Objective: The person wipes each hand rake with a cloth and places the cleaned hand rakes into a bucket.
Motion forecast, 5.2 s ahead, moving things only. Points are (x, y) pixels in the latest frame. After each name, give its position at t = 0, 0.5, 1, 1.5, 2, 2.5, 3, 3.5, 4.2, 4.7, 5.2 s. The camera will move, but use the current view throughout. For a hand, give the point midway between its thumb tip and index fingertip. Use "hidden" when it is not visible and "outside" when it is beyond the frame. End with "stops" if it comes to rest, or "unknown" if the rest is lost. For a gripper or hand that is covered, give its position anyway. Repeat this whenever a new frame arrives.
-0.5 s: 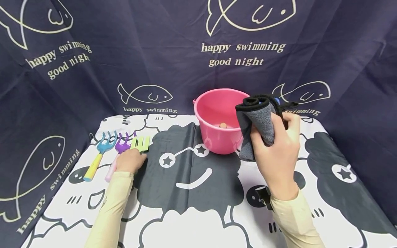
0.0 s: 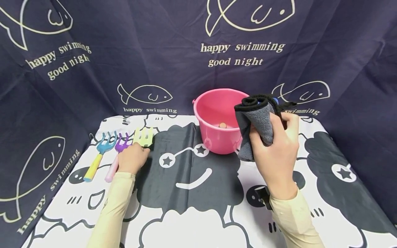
light green hand rake with wooden handle: (143, 143) (150, 128) (176, 117) (212, 113) (224, 123) (263, 100) (264, 99) (266, 96) (224, 130) (225, 130) (230, 128)
grey and blue cloth with black trim: (256, 120) (255, 120) (254, 121) (262, 118) (250, 123) (244, 124) (245, 124) (246, 123) (247, 121) (249, 121) (255, 120)
left hand: (146, 153) (151, 141) (176, 131) (206, 131) (220, 138) (226, 145) (226, 144) (228, 142) (228, 141) (228, 139) (225, 139)
right hand: (262, 120) (261, 120) (260, 121) (268, 119) (257, 126) (247, 130) (247, 128) (249, 126) (251, 125) (253, 124) (259, 122)

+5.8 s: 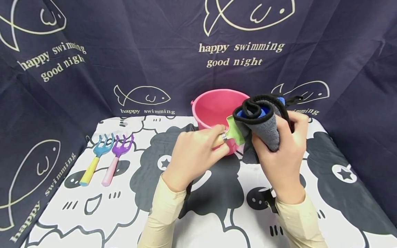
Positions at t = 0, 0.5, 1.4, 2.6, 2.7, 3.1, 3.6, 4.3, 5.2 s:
grey and blue cloth with black trim: (261, 121) (265, 119) (276, 116) (279, 115) (279, 115) (280, 116) (281, 115) (299, 114) (267, 129)
right hand: (265, 122) (270, 121) (282, 115) (285, 115) (285, 115) (286, 116) (287, 114) (303, 114) (272, 130)

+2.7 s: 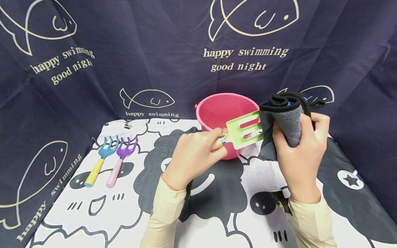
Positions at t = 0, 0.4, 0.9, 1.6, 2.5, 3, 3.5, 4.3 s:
light green hand rake with wooden handle: hidden (235, 134) (235, 134) (233, 129) (235, 137) (273, 119) (268, 120) (268, 119)
grey and blue cloth with black trim: (283, 119) (283, 120) (285, 119) (303, 119) (271, 133) (243, 133) (238, 133) (240, 133)
right hand: (288, 119) (289, 120) (291, 118) (307, 119) (275, 134) (248, 139) (243, 137) (244, 137)

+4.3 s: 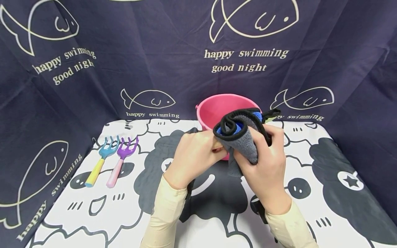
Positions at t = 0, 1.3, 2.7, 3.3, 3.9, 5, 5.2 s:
light green hand rake with wooden handle: (269, 120) (218, 144) (224, 140) (228, 140) (233, 139) (235, 136) (235, 136)
grey and blue cloth with black trim: (240, 133) (241, 132) (247, 130) (250, 129) (254, 128) (268, 124) (269, 123)
right hand: (244, 137) (244, 136) (251, 134) (254, 131) (258, 129) (274, 125) (275, 125)

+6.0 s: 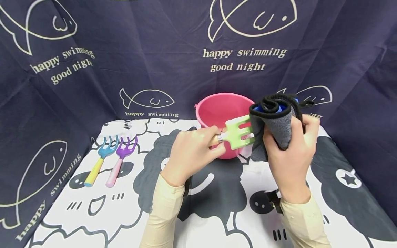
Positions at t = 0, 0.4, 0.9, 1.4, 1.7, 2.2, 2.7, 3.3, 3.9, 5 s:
light green hand rake with wooden handle: (233, 134) (234, 134) (234, 134) (233, 133) (232, 134) (231, 136) (231, 135) (232, 134) (233, 136) (217, 142)
grey and blue cloth with black trim: (274, 121) (278, 119) (279, 119) (279, 119) (280, 119) (280, 120) (285, 120) (292, 119) (291, 121) (236, 132)
right hand: (280, 120) (283, 119) (286, 119) (286, 118) (286, 118) (287, 119) (292, 119) (298, 118) (295, 121) (240, 135)

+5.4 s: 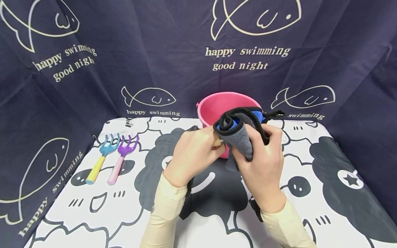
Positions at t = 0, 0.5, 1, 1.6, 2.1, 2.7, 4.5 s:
light green hand rake with wooden handle: (220, 141) (221, 142) (221, 142) (223, 141) (224, 141) (224, 140) (234, 134)
grey and blue cloth with black trim: (239, 131) (240, 131) (241, 131) (243, 131) (243, 130) (244, 130) (262, 125)
right hand: (243, 133) (244, 134) (244, 134) (247, 133) (248, 133) (249, 132) (270, 125)

